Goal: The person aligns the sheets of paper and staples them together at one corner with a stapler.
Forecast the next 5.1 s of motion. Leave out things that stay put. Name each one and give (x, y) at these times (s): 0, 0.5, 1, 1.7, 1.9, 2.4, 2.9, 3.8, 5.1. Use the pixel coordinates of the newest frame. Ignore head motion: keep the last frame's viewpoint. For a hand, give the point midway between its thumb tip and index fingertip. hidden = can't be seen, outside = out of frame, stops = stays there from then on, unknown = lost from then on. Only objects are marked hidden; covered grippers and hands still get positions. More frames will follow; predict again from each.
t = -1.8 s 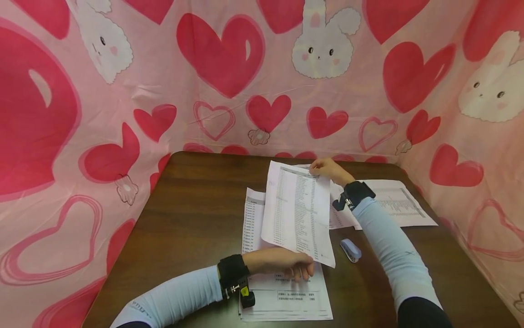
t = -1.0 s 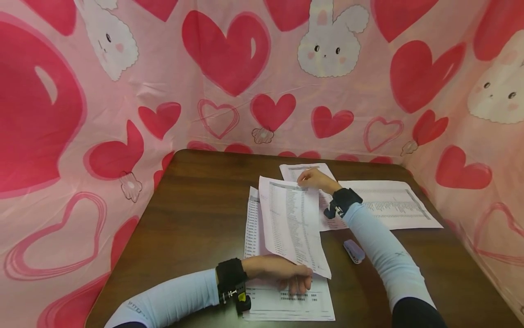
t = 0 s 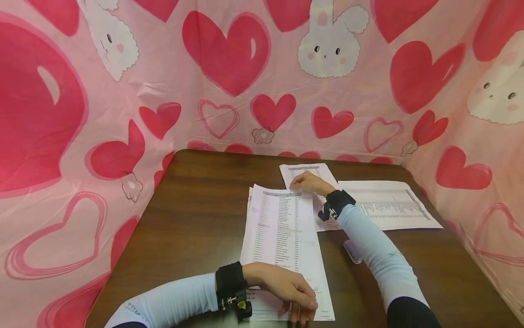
printed paper sheet: (318, 199) (318, 199) (318, 199) (318, 199) (318, 199) (318, 199) (323, 193) (340, 184) (336, 157)
left hand: (309, 317) (311, 283) (305, 239) (291, 190) (290, 177) (278, 170) (278, 179) (284, 187) (282, 147)
right hand: (288, 189) (289, 180) (299, 179) (330, 179) (334, 178) (339, 185) (340, 190) (335, 183) (346, 152)

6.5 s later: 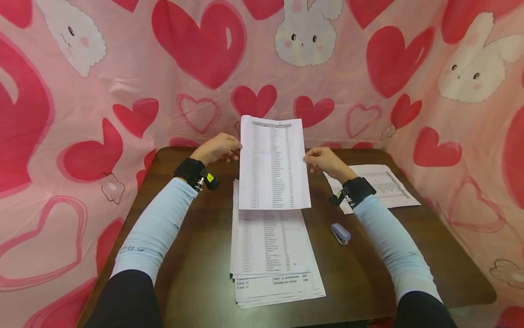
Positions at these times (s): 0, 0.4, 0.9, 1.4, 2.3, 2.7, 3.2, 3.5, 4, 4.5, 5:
printed paper sheet: (273, 164) (271, 183) (265, 193) (260, 202) (262, 219) (266, 223) (271, 227) (274, 227) (270, 221) stops
left hand: (238, 147) (235, 166) (230, 183) (227, 191) (226, 205) (228, 210) (230, 214) (229, 213) (229, 195) (242, 187) (268, 183)
right hand: (301, 159) (296, 181) (295, 193) (296, 201) (293, 214) (293, 217) (293, 220) (296, 220) (296, 213) (305, 198) (332, 185)

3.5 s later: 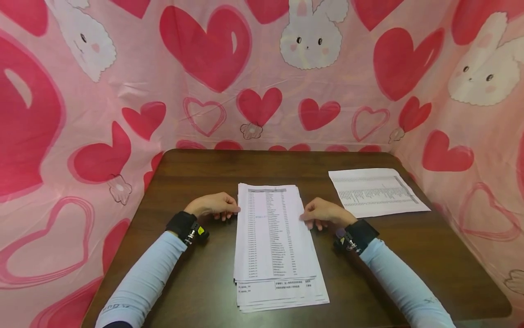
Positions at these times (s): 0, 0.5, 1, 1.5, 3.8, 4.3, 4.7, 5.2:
printed paper sheet: (377, 190) (377, 190) (377, 190) (377, 190) (377, 190) (377, 192) (378, 193) (374, 203)
left hand: (233, 215) (233, 197) (246, 189) (272, 185) (345, 222) (337, 213) (329, 197) (326, 206)
right hand: (300, 223) (300, 216) (310, 202) (337, 188) (423, 210) unknown

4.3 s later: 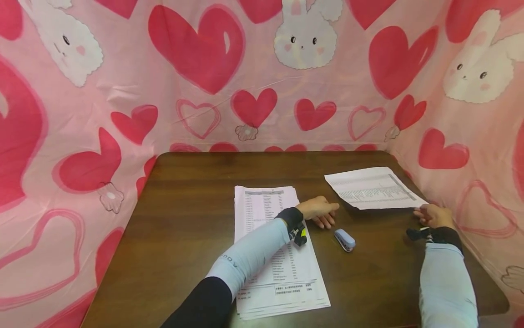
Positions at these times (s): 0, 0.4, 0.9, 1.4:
printed paper sheet: (375, 192) (376, 194) (373, 206) hidden
left hand: (335, 214) (327, 198) (324, 207) unknown

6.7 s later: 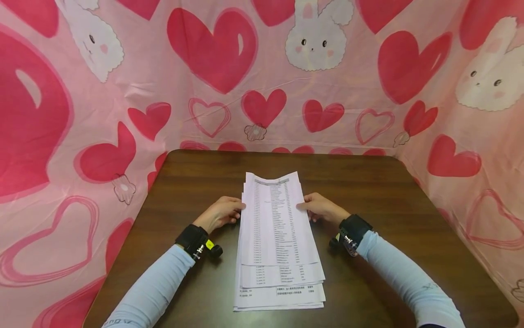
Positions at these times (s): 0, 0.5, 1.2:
printed paper sheet: (277, 221) (274, 193) hidden
stack of printed papers: (278, 244) (275, 216) hidden
left hand: (242, 208) (238, 187) unknown
right hand: (293, 209) (293, 183) unknown

